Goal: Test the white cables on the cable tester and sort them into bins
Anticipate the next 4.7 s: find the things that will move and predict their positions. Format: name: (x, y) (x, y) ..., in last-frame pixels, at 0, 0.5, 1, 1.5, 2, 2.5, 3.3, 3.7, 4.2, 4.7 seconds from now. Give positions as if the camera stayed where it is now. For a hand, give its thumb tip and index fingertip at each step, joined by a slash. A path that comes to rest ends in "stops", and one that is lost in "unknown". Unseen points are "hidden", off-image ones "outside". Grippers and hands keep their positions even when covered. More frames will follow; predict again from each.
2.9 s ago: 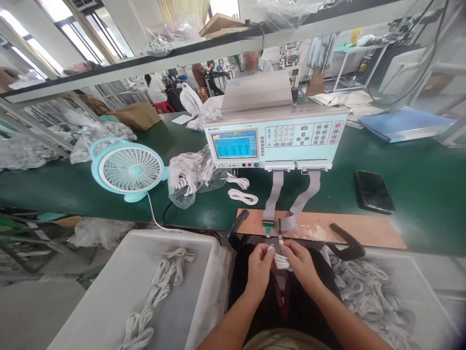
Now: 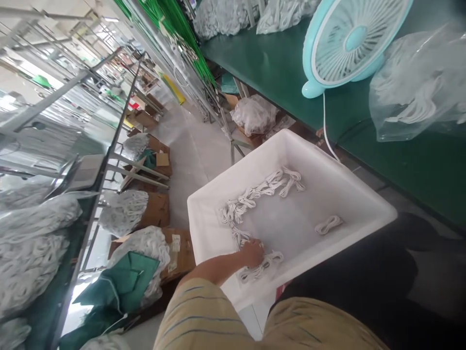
coiled white cable: hidden hidden (267, 210) outside outside outside outside outside outside outside
coiled white cable: hidden hidden (260, 220) outside outside outside outside outside outside outside
left hand: (266, 261)/(265, 256) (267, 260)/(258, 259) (275, 188)/(267, 193) outside outside outside outside outside outside outside

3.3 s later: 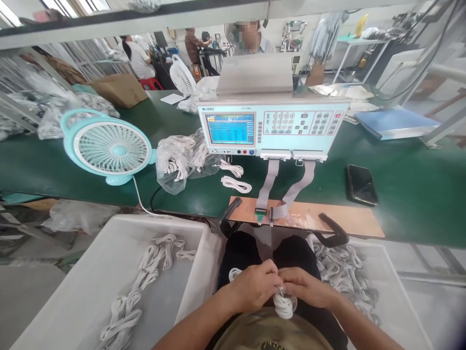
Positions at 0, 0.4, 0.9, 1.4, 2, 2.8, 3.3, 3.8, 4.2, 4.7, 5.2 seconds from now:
coiled white cable: (284, 303) (271, 247) (271, 248) (271, 248) (269, 248) (305, 273) hidden hidden hidden hidden hidden
coiled white cable: (235, 276) (258, 276) (242, 264) (255, 262) (253, 264) (269, 284) (286, 273) (280, 258) (277, 277) (269, 261) (271, 247)
left hand: (278, 288)/(284, 290) (264, 236)/(264, 239) (261, 230)/(261, 241) (261, 227)/(263, 237) (262, 223)/(260, 235) (267, 235)/(273, 244) (285, 252)/(284, 248) (283, 290)/(282, 288) (274, 264)/(274, 266) (268, 240)/(266, 241) (266, 233)/(267, 234)
right hand: (283, 284)/(285, 292) (271, 233)/(270, 240) (270, 227)/(269, 234) (269, 227)/(268, 232) (267, 230)/(266, 233) (299, 252)/(306, 263) (284, 267)/(278, 274) (276, 263)/(278, 265) (282, 260)/(281, 248) (273, 254)/(265, 257) (272, 231)/(269, 238)

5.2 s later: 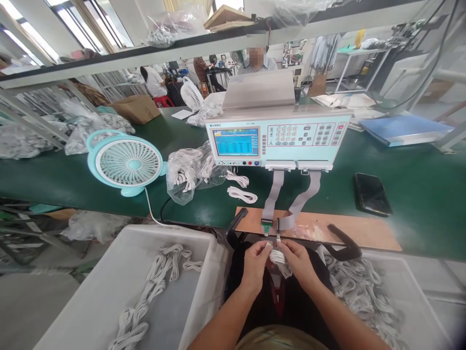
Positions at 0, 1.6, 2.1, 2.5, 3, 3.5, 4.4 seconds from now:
coiled white cable: (279, 261) hidden hidden (270, 257) (275, 258) hidden hidden
coiled white cable: hidden (173, 347) (183, 335) (144, 301) (265, 267) (279, 297) (283, 293)
coiled white cable: hidden hidden hidden (137, 318) (256, 279) (268, 287) (268, 280)
left hand: (273, 245)/(274, 246) (175, 339)/(172, 326) (188, 322)/(181, 323) (137, 283)/(151, 270) (268, 246)/(273, 241) (270, 266)/(279, 271) (282, 280)/(283, 283)

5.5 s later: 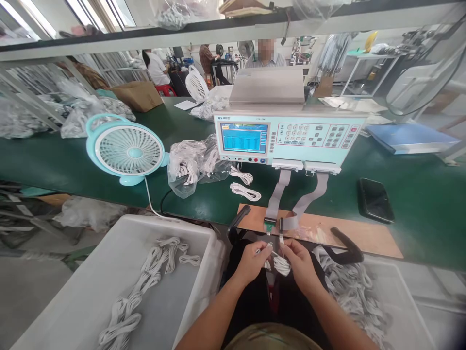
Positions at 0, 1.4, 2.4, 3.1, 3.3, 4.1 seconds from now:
coiled white cable: (281, 264) (276, 259) (328, 294) hidden hidden hidden
coiled white cable: hidden hidden (274, 292) (287, 284) (285, 275) (279, 260)
left hand: (272, 247)/(272, 257) (273, 236)/(272, 248) (268, 250)/(275, 261) (284, 265)/(288, 265) (286, 260)/(286, 265) (274, 245)/(275, 253)
right hand: (281, 244)/(282, 252) (279, 241)/(275, 240) (316, 267)/(320, 276) (286, 267)/(285, 273) (286, 259)/(286, 266) (282, 245)/(284, 251)

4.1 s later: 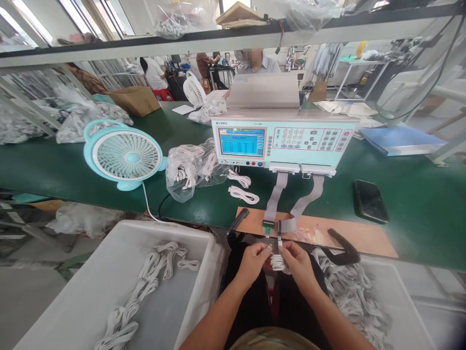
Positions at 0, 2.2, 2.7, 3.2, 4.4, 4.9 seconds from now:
coiled white cable: (278, 262) hidden hidden (271, 257) hidden hidden
coiled white cable: hidden (201, 269) (189, 261) (173, 251) (290, 300) (282, 274)
coiled white cable: (188, 264) (175, 269) (168, 270) (157, 271) (273, 318) (264, 297)
left hand: (272, 248)/(274, 256) (189, 270)/(188, 272) unknown

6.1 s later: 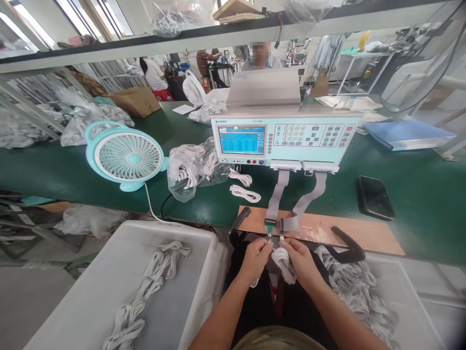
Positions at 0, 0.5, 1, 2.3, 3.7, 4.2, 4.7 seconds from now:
coiled white cable: (255, 280) (262, 276) (264, 276) hidden (284, 280) (283, 267) (282, 265)
left hand: (273, 243)/(273, 255) (270, 240)/(271, 252) (271, 239)/(275, 250) (274, 234)/(270, 249) (288, 280)/(291, 280) (278, 257)/(280, 255) (279, 252)/(277, 255)
right hand: (281, 241)/(279, 246) (281, 242)/(280, 247) (282, 241)/(278, 245) (279, 245)/(278, 249) (294, 280)/(288, 280) (284, 247)/(283, 254) (281, 243)/(283, 251)

